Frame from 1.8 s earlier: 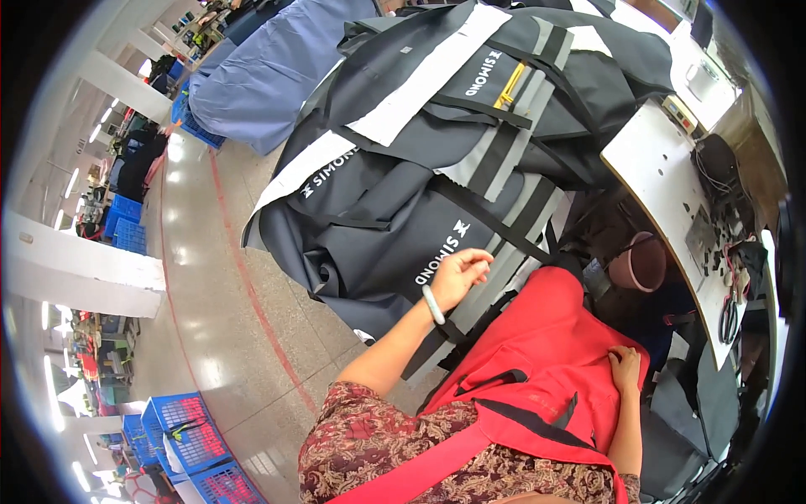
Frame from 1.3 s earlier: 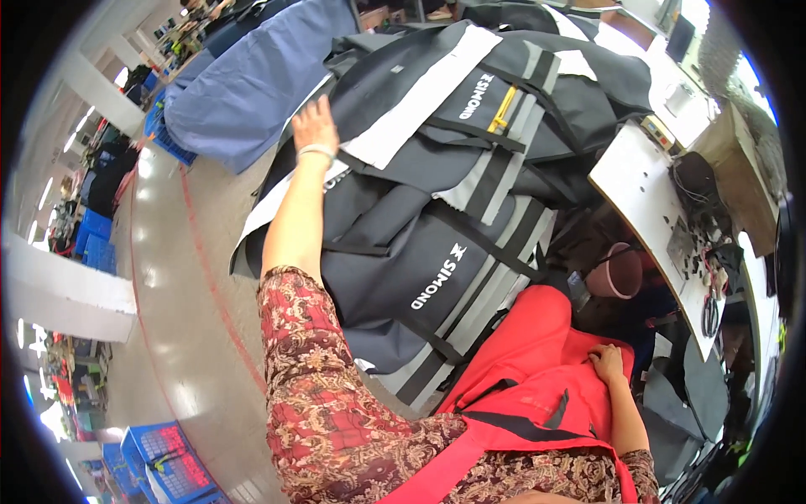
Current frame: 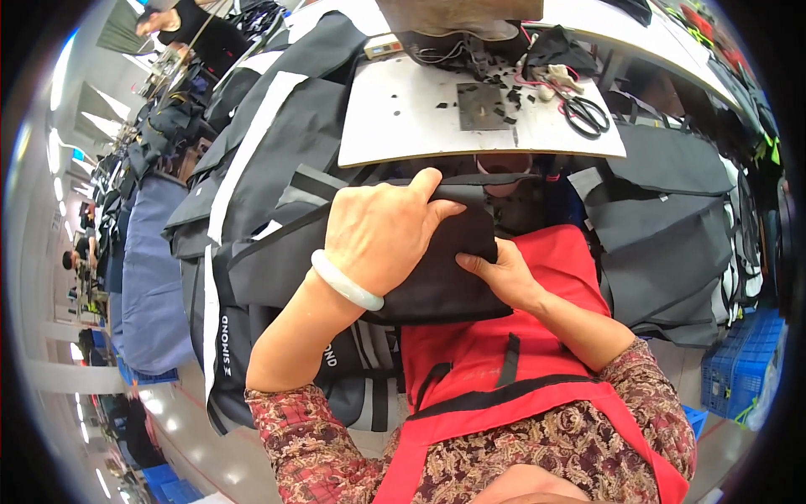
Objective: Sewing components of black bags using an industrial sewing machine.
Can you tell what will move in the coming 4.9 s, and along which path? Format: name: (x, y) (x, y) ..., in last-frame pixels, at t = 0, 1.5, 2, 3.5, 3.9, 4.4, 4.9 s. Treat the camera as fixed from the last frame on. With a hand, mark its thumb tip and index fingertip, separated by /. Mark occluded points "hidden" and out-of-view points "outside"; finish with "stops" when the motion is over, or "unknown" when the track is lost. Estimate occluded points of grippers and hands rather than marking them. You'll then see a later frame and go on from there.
black bag panel with white strip and yellow zipper: (403, 265) (429, 193) (431, 188) (413, 297) (439, 238) (416, 213) (413, 208)
left hand: (452, 210)/(431, 181) (473, 96)/(470, 93) (472, 86)/(468, 83) (489, 210)/(491, 202) (457, 156)/(455, 147) (457, 102)/(458, 94) (456, 97)/(458, 92)
right hand: (459, 257)/(454, 249) (492, 89)/(489, 100) (488, 73)/(484, 82) (502, 269)/(500, 253) (494, 178)/(485, 160) (470, 127)/(466, 122) (469, 121)/(468, 116)

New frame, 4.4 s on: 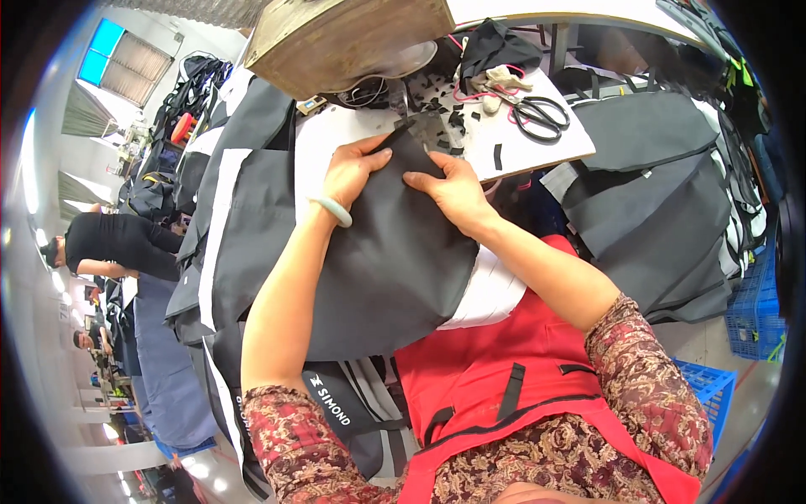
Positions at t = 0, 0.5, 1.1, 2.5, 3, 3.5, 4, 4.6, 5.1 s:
black bag panel with white strip and yellow zipper: (393, 258) (386, 249) (420, 291) (451, 358) (479, 341) (481, 285) (467, 220) (464, 214) (460, 212)
left hand: (391, 152)/(393, 139) (390, 144)/(394, 134) (403, 247)/(397, 245) (390, 300)/(395, 274) (443, 261)/(456, 253) (422, 205)/(429, 203) (403, 140)/(407, 138) (401, 130)/(407, 128) (399, 122)/(405, 120)
right hand: (409, 179)/(407, 171) (408, 170)/(408, 161) (485, 219)/(481, 201) (496, 302)/(492, 286) (483, 272)/(478, 256) (468, 203)/(467, 199) (436, 139)/(438, 136) (433, 128)/(435, 133) (431, 123)/(433, 123)

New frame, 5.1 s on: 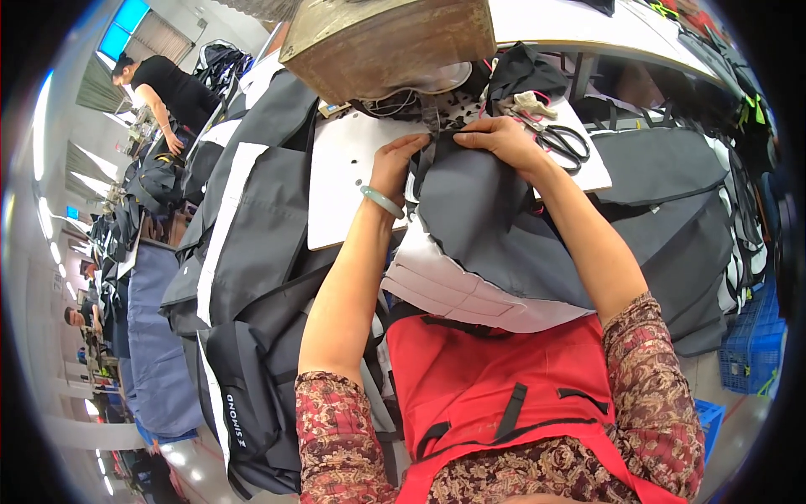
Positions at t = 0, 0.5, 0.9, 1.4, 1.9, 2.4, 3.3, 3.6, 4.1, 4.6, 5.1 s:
black bag panel with white strip and yellow zipper: (479, 233) (483, 231) (523, 345) (731, 330) (678, 286) (674, 316) (671, 318) (677, 348) (587, 354) (547, 332) (536, 334)
black-handled scissors: (557, 144) (557, 144) (557, 144) (557, 144) (557, 144) (557, 144) (557, 144) (557, 144) (557, 144) (550, 138) (528, 221)
off-white glove tangled with pink cord: (529, 107) (529, 107) (529, 107) (529, 107) (529, 107) (529, 107) (529, 107) (529, 107) (529, 107) (529, 107) (460, 193)
left hand: (424, 136)/(430, 135) (375, 133)/(387, 133) (455, 226)/(468, 238) (506, 294)/(520, 285) (513, 344)/(518, 343) (587, 450)/(568, 452) (617, 349)/(616, 351) (574, 266)/(573, 271) (474, 285)/(485, 283) (405, 280)/(406, 270) (431, 279)/(434, 269)
right hand: (457, 141)/(457, 141) (475, 111)/(473, 118) (493, 266)/(468, 241) unknown

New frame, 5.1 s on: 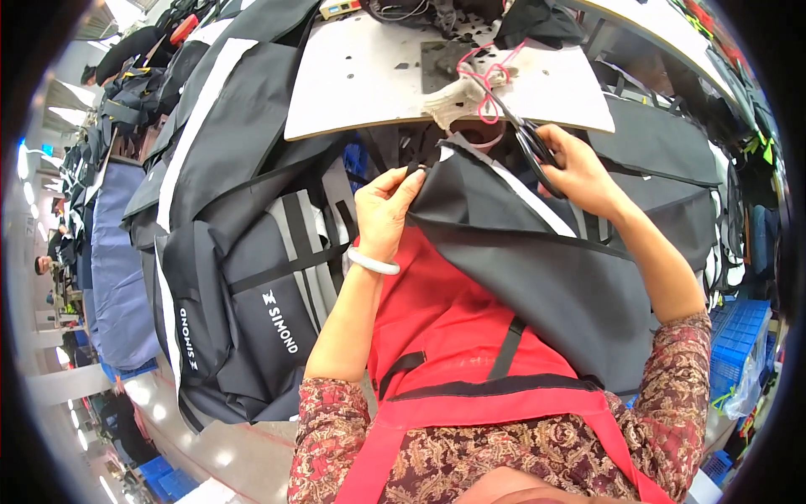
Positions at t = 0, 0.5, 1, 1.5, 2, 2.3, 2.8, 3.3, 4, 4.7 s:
black bag panel with white strip and yellow zipper: (529, 252) (532, 247) (538, 266) (539, 269) (540, 265) (544, 244) (554, 186) (547, 157) (562, 266) (695, 193)
black-handled scissors: (529, 141) (552, 91) (508, 187) (512, 191) (517, 119) (529, 97) stops
off-white glove tangled with pink cord: (463, 96) (509, 66) (534, 58) stops
left hand: (420, 176)/(423, 168) (418, 187)/(420, 177) (443, 193)/(444, 187) (442, 196)/(445, 188) (441, 181)/(444, 168) (420, 171)/(425, 160) (496, 132)/(493, 121) (469, 84)/(467, 81) (444, 203)/(443, 201) (641, 195)/(646, 190)
right hand: (545, 169)/(530, 145) (564, 111)/(570, 98) (530, 238)/(521, 175) (540, 240)/(527, 179) (541, 138)/(535, 114) (498, 161)/(490, 121) (513, 90)/(510, 77) (486, 53)/(489, 46) (538, 319)/(549, 253) (755, 266)/(761, 229)

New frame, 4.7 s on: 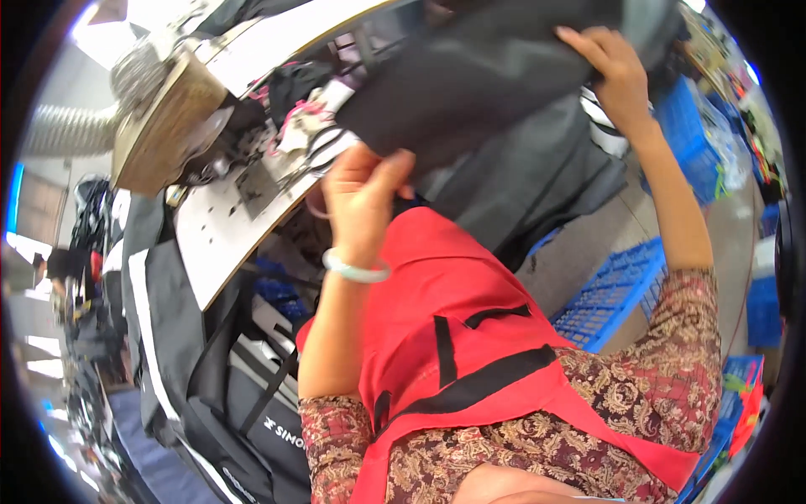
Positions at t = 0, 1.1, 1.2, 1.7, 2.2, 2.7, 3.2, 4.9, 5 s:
black bag panel with white strip and yellow zipper: (485, 88) (504, 134) stops
black-handled scissors: (321, 151) (326, 156) (326, 150) (320, 127) (321, 125) (327, 118) stops
off-white glove tangled with pink cord: (302, 123) (284, 88) (283, 74) (267, 87) hidden hidden hidden hidden hidden
left hand: (399, 159)/(399, 152) (356, 186)/(340, 161) (358, 179)/(339, 155) (351, 147)/(334, 128) (344, 216)/(340, 204) outside outside (286, 495)/(274, 497) (289, 503)/outside
right hand: (600, 69)/(562, 37) (298, 90)/(297, 85) (275, 63)/(276, 58) (272, 89)/(262, 82) (339, 127)/(328, 111) (295, 409)/(305, 427) outside (372, 364)/(369, 363) (373, 365)/(369, 364)

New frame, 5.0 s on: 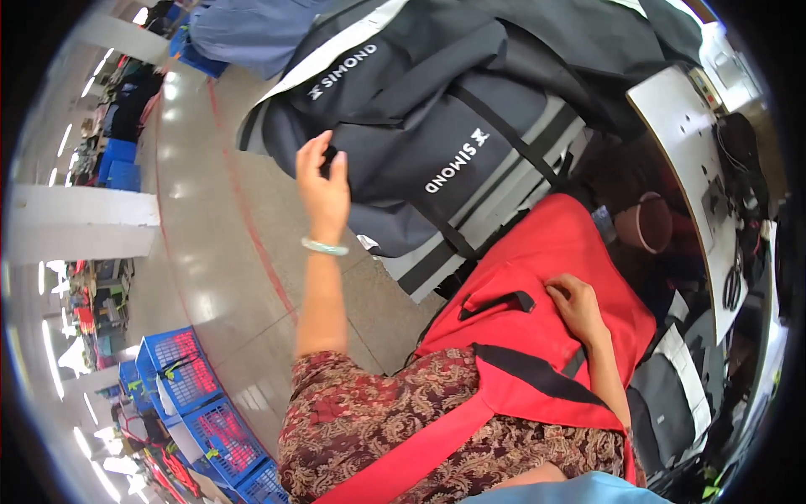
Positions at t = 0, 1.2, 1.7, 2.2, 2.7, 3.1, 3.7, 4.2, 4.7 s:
black SIMOND bag panel with grey stripes: (416, 145) (447, 145) (467, 165) (503, 229) (436, 179) (472, 252) (468, 245) (463, 252) (498, 236)
black bag panel with white strip: (579, 44) (579, 44) (579, 44) (579, 44) (579, 44) (579, 44) (579, 44) (579, 44) (556, 71)
left hand: (341, 154)/(331, 135) (498, 195)/(499, 184) (448, 80)/(423, 39) (489, 277)/(493, 267) (361, 127)/(368, 124) (521, 216)/(523, 226) (485, 156)/(483, 150) (512, 180)/(511, 180) (569, 150)/(572, 144)
right hand: (553, 290)/(552, 284) (544, 173)/(562, 141) (531, 177)/(546, 150) (555, 216)/(550, 201) (542, 174)/(541, 169) (560, 204)/(554, 201) (485, 248)/(472, 249) (571, 177)/(566, 165) (593, 167)/(613, 130)

